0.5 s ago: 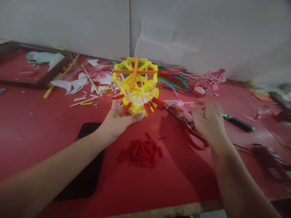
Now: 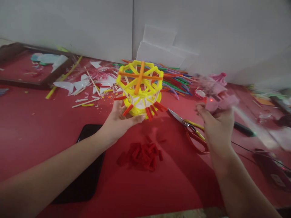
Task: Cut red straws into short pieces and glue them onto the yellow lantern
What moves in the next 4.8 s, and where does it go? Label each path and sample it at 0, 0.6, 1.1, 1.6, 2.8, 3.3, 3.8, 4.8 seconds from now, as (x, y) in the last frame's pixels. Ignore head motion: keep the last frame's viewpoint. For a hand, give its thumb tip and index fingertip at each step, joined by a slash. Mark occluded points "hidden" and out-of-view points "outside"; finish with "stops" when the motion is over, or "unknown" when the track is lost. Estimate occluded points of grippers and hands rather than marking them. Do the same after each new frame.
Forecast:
yellow straw lantern: (140, 89) (141, 89) (143, 90) (143, 90) (144, 90) (144, 90) (128, 84) (140, 89)
pink hot glue gun: (219, 99) (189, 127) (187, 127) (186, 126) (183, 130) (182, 129) (182, 126) (183, 121)
left hand: (146, 116)/(129, 103) (143, 114)/(128, 105) (143, 115)/(130, 104) (141, 116)/(127, 104) (140, 116)/(127, 103) (140, 116)/(126, 105) (138, 110)/(120, 102) (144, 115)/(129, 101)
right hand: (200, 107)/(200, 111) (182, 136)/(182, 132) (182, 135)/(186, 135) (182, 135)/(184, 135) (182, 134)/(181, 135) (182, 134)/(183, 138) unknown

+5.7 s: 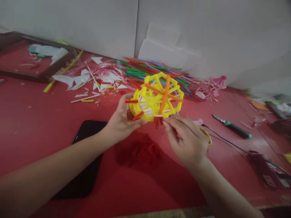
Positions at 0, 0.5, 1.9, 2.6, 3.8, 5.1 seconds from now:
yellow straw lantern: (157, 97) (156, 96) (159, 99) (160, 100) (160, 99) (152, 94)
left hand: (148, 121)/(139, 99) (151, 121)/(141, 104) (153, 124)/(144, 105) (154, 125)/(147, 107) (153, 126)/(144, 106) (151, 120)/(139, 100)
right hand: (169, 123)/(163, 121) (167, 125)/(166, 119) (169, 123)/(167, 123) (168, 125)/(166, 126) (166, 136)/(166, 120) (171, 125)/(171, 124)

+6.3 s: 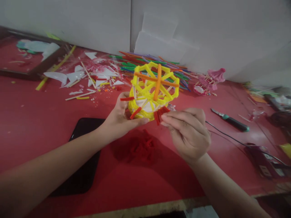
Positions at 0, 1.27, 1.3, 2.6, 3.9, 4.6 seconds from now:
yellow straw lantern: (153, 92) (155, 94) (155, 94) (157, 95) (161, 97) (159, 96)
left hand: (150, 119)/(141, 103) (152, 120)/(143, 108) (152, 121)/(143, 108) (152, 123)/(143, 102) (153, 127)/(149, 105) (151, 126)/(148, 106)
right hand: (165, 121)/(161, 120) (163, 125)/(161, 118) (163, 125)/(161, 118) (167, 131)/(166, 119) (169, 131)/(163, 125) (174, 131)/(168, 122)

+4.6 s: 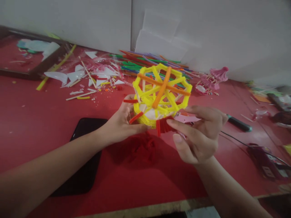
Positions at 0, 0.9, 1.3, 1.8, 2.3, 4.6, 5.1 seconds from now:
yellow straw lantern: (161, 96) (161, 97) (163, 97) (158, 99) (152, 98) hidden hidden
pink hot glue gun: (185, 119) (185, 119) (185, 119) (185, 119) (185, 119) (195, 127) (196, 126)
left hand: (152, 126)/(149, 106) (153, 125)/(150, 109) (151, 125)/(146, 103) (145, 117)/(145, 106) (151, 121)/(141, 101) unknown
right hand: (176, 132)/(170, 122) (172, 120)/(175, 118) (181, 120)/(184, 111) (170, 124)/(175, 103) (184, 117)/(180, 105) (188, 130)/(187, 129) (188, 129)/(188, 129)

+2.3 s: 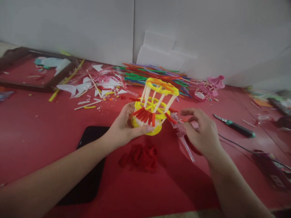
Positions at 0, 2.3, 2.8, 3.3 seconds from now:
yellow straw lantern: (154, 107) hidden hidden (141, 96)
pink hot glue gun: (180, 126) (196, 135) (197, 134) (195, 133)
right hand: (186, 124)/(181, 112) (189, 137)/(188, 136) (190, 136)/(189, 136) (189, 135)/(189, 133)

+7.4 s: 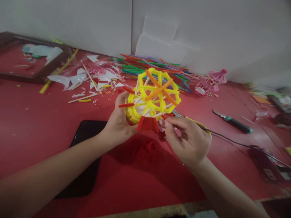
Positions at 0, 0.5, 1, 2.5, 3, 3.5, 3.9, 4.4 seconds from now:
yellow straw lantern: hidden hidden (152, 98) (153, 98) (133, 86) (137, 88) (142, 92) (142, 92)
pink hot glue gun: (167, 128) (167, 128) (167, 128) (167, 128) (167, 128) (177, 128) (188, 128) (186, 127)
short red straw piece: (164, 118) (163, 118) (162, 118) (161, 117) (150, 100) (152, 105) (156, 111) (156, 111)
right hand: (170, 124)/(165, 123) (169, 124)/(166, 125) (165, 125)/(165, 119) (168, 124)/(165, 122) (179, 128)/(168, 118) unknown

